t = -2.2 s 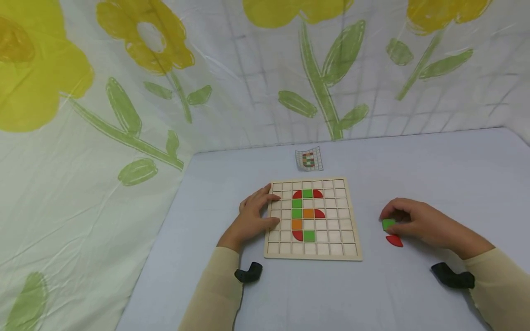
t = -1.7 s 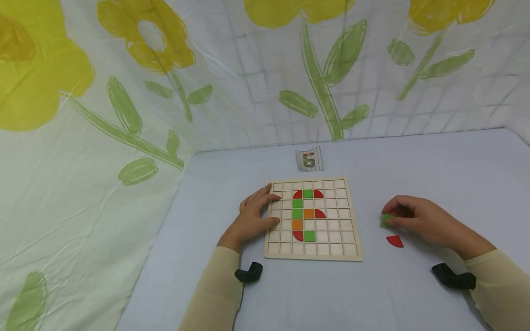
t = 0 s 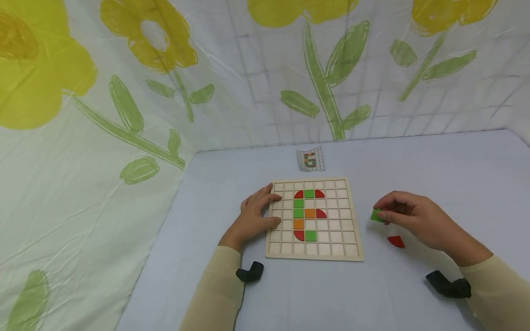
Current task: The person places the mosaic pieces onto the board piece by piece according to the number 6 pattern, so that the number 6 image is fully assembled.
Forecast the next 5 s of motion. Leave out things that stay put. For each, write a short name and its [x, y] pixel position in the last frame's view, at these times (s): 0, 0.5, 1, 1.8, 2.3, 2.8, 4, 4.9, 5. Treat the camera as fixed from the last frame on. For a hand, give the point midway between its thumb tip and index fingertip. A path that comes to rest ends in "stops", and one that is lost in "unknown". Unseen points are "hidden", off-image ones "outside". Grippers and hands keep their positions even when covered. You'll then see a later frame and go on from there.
green square mosaic tile: [377, 216] [363, 220] [337, 209] [321, 225] stops
right hand: [376, 213] [361, 218] [333, 207] [317, 222] [316, 227] [317, 226] [320, 198] [337, 183] [339, 182]

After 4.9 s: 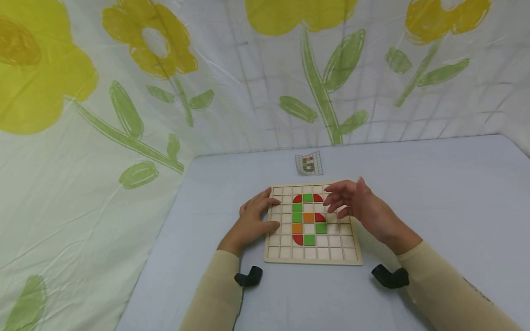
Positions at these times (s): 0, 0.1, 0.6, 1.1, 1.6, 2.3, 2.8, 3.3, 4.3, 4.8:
red quarter-circle mosaic tile: [394, 245] [394, 245] [394, 245] [394, 245] [394, 245] [394, 245] [392, 241] [390, 239] [388, 229] [385, 225]
right hand: [335, 186] [337, 185] [350, 185] [372, 191] [387, 204] [382, 232] [387, 242] [381, 242] [381, 228] [380, 225]

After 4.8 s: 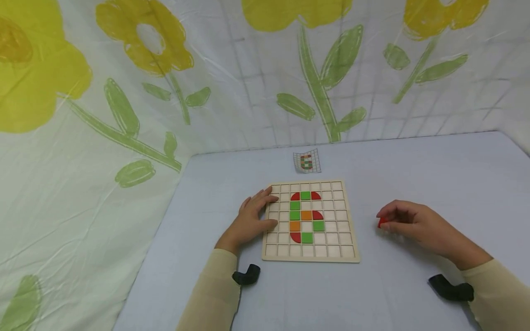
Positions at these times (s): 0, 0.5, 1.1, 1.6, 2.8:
red quarter-circle mosaic tile: [383, 222] [375, 226] [366, 228] [341, 226] [319, 237]
right hand: [378, 223] [372, 225] [363, 228] [339, 225] [316, 236]

